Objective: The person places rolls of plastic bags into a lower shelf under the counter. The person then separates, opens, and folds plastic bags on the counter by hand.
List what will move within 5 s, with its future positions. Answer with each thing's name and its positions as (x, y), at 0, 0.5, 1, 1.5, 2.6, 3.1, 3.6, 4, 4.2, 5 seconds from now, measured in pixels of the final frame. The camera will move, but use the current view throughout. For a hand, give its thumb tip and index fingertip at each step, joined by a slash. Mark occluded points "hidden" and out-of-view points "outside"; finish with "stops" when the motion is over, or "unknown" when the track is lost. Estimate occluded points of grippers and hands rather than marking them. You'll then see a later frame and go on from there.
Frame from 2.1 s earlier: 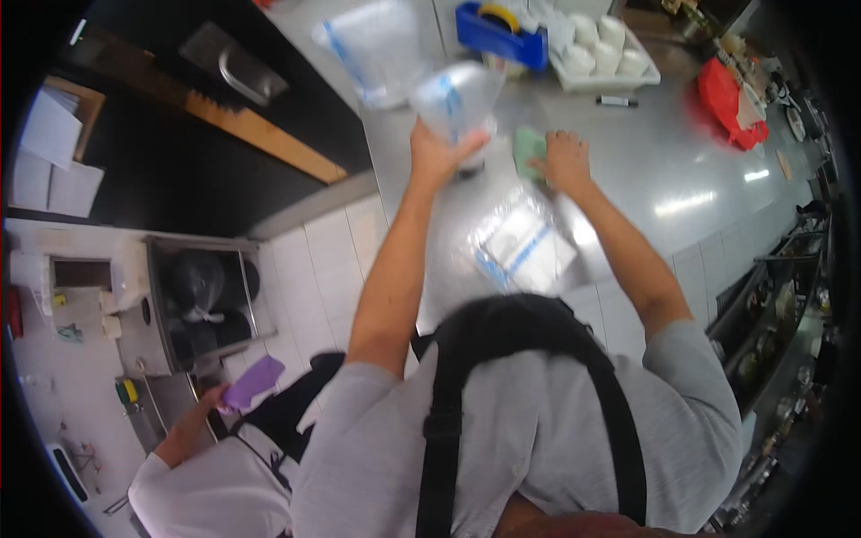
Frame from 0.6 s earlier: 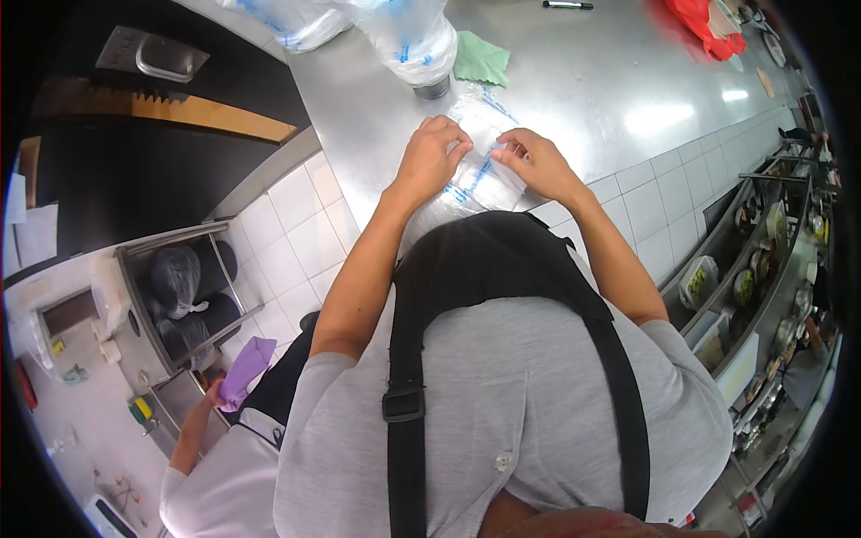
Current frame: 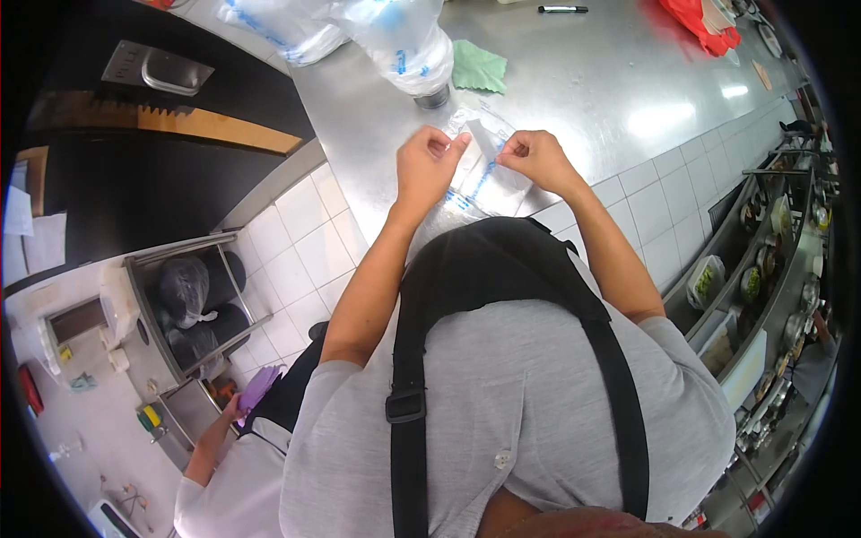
clear plastic bag with blue stripe: (480, 168) (500, 163) (510, 162) (517, 147) (500, 158) (431, 89) (394, 10) outside (392, 10) (396, 34)
left hand: (461, 141)/(451, 146) (460, 162)/(456, 169) (504, 160)/(499, 144) (508, 176)/(520, 143) (466, 148)/(455, 136) (376, 52)/(389, 62) (353, 40)/(360, 40) (427, 32)/outside (429, 62)/(361, 9) (359, 38)/(302, 17)
right hand: (501, 160)/(506, 159) (539, 125)/(533, 120) (523, 128)/(519, 118) (533, 109)/(532, 111) (542, 88)/(525, 103) (458, 10)/(456, 11) (425, 16)/(424, 27) (390, 72)/(391, 29) (396, 102)/(412, 56) outside

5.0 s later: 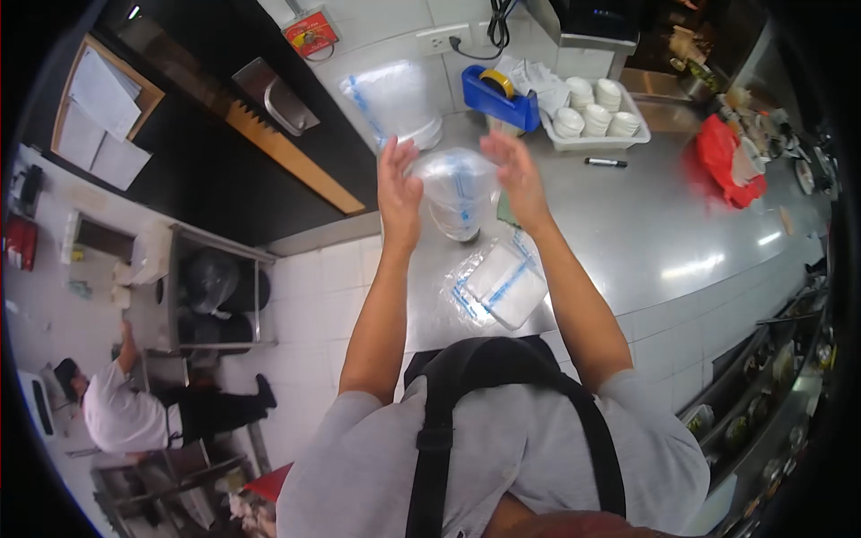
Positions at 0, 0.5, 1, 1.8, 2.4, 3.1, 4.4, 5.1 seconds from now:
left hand: (433, 179)/(403, 141) (478, 196)/(455, 180) (480, 212)/(455, 172) (441, 289)/(438, 281) (442, 285)/(435, 281) (468, 291)/(464, 271) (485, 266)/(481, 258) (498, 258)/(498, 262)
right hand: (494, 157)/(485, 145) (467, 207)/(474, 196) (526, 217)/(530, 207) (538, 393)/(537, 397) (506, 381)/(502, 379) (509, 292)/(512, 283) (514, 271)/(520, 269) (519, 271)/(524, 253)

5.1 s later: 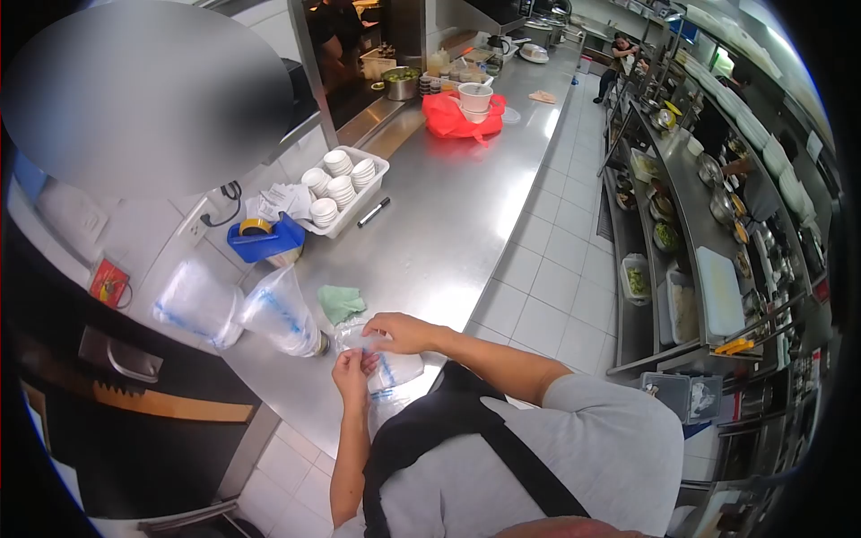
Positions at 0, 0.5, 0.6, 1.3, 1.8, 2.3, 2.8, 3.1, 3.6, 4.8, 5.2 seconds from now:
clear plastic bag with blue stripe: (383, 359) (383, 361) (384, 360) (319, 282) (348, 372) (339, 397) (276, 332) (262, 309) (264, 284) (251, 308) (237, 314)
left hand: (356, 350)/(360, 352) (358, 349)/(358, 346) (372, 353)/(362, 341) (312, 356)/(312, 345) (324, 375)/(322, 375) (280, 382)/(303, 384) (233, 311)/(238, 310) (258, 323)/(254, 318) (254, 332)/(256, 328) (270, 318)/(242, 315) (223, 311)/(200, 310)
right hand: (377, 344)/(368, 329) (378, 341)/(377, 335) (374, 332)/(373, 329) (365, 263)/(355, 259) (352, 340)/(354, 344) (352, 326)/(354, 338) (276, 263)/(277, 272) (278, 280)/(281, 288) (302, 296)/(294, 289) (271, 309)/(270, 311) (255, 269)/(244, 270)

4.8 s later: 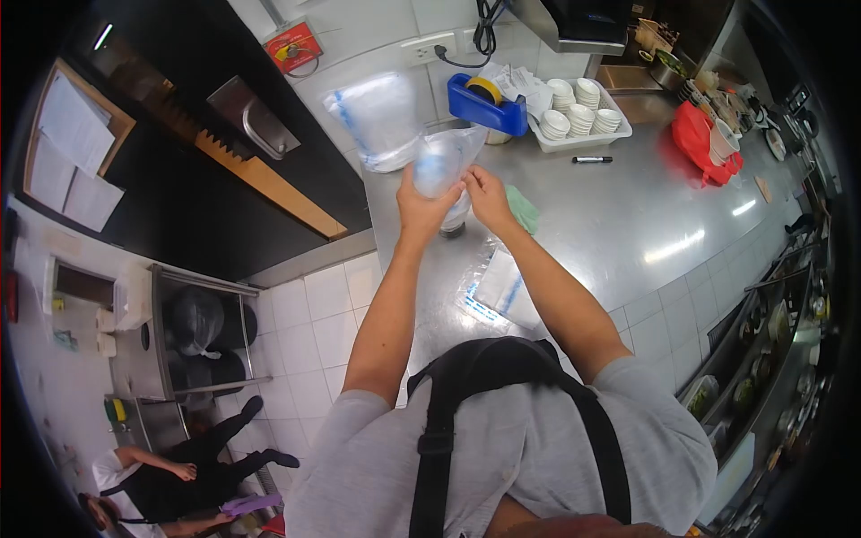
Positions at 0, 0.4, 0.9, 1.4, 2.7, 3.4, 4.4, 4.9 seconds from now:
left hand: (461, 184)/(433, 161) (432, 148)/(399, 129) (446, 171)/(425, 159) (441, 225)/(408, 189) (389, 382)/(383, 378) (382, 394)/(377, 391) (414, 373)/(411, 375) (403, 390)/(401, 392)
right hand: (460, 174)/(456, 175) (486, 131)/(469, 124) (444, 155)/(438, 171) (511, 221)/(508, 216) (507, 381)/(502, 382) (549, 403)/(547, 406) (523, 299)/(524, 298) (535, 285)/(534, 283)

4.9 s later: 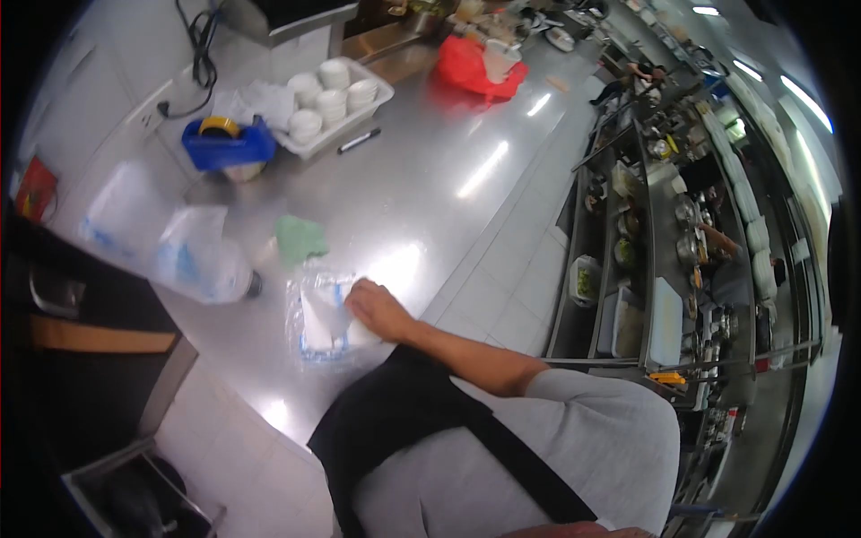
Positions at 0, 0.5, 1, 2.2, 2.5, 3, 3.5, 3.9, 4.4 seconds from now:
clear plastic bag with blue stripe: (336, 312) (338, 319) (336, 314) (361, 257) (360, 265) (348, 352) (334, 357) (314, 380) (250, 286)
left hand: (318, 457)/(319, 459) (300, 349)/(286, 336) (311, 280)/(307, 277) (357, 315)/(348, 292) (330, 305)/(320, 284) (296, 298)/(294, 295) (282, 309)/(282, 333) (251, 338)/(267, 343) (147, 277)/(160, 274)
right hand: (355, 302)/(353, 300) (344, 284)/(340, 277) (342, 282)/(347, 273) (376, 188)/(373, 190) (375, 169)/(378, 177) (333, 292)/(346, 287) (319, 280)/(323, 286) (311, 323)/(308, 322) (216, 192)/(216, 203)

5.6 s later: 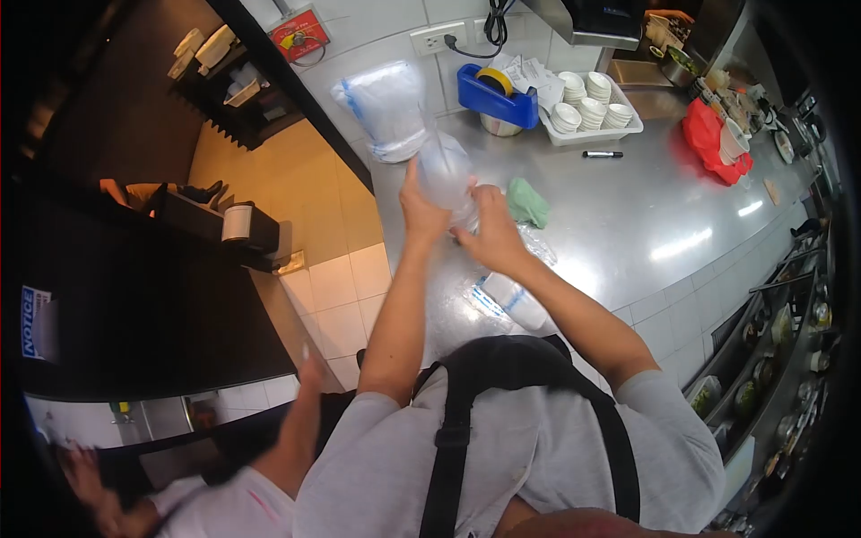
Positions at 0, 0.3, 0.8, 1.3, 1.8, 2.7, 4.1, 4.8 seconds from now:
green cloth: (527, 202) (527, 202) (527, 202) (527, 202) (525, 212) (528, 225) stops
clear plastic bag with blue stripe: (445, 175) (449, 169) (455, 179) (446, 190) (476, 178) (485, 181) stops
clear plastic bag with blue stripe: hidden hidden hidden hidden hidden (531, 301) (553, 304) (508, 307)
left hand: (479, 185)/(431, 146) (448, 179)/(426, 147) (449, 189)/(387, 143) (468, 210)/(447, 194) (489, 203)/(471, 183) (524, 303)/(527, 282) (544, 237)/(538, 218) (486, 236)/(494, 254)
right hand: (456, 232)/(472, 187) (454, 179)/(460, 135) (485, 146)/(473, 126) (490, 221)/(493, 210) (543, 221)/(548, 205) (542, 291)/(541, 289) (564, 221)/(562, 227) (531, 228)/(531, 238)

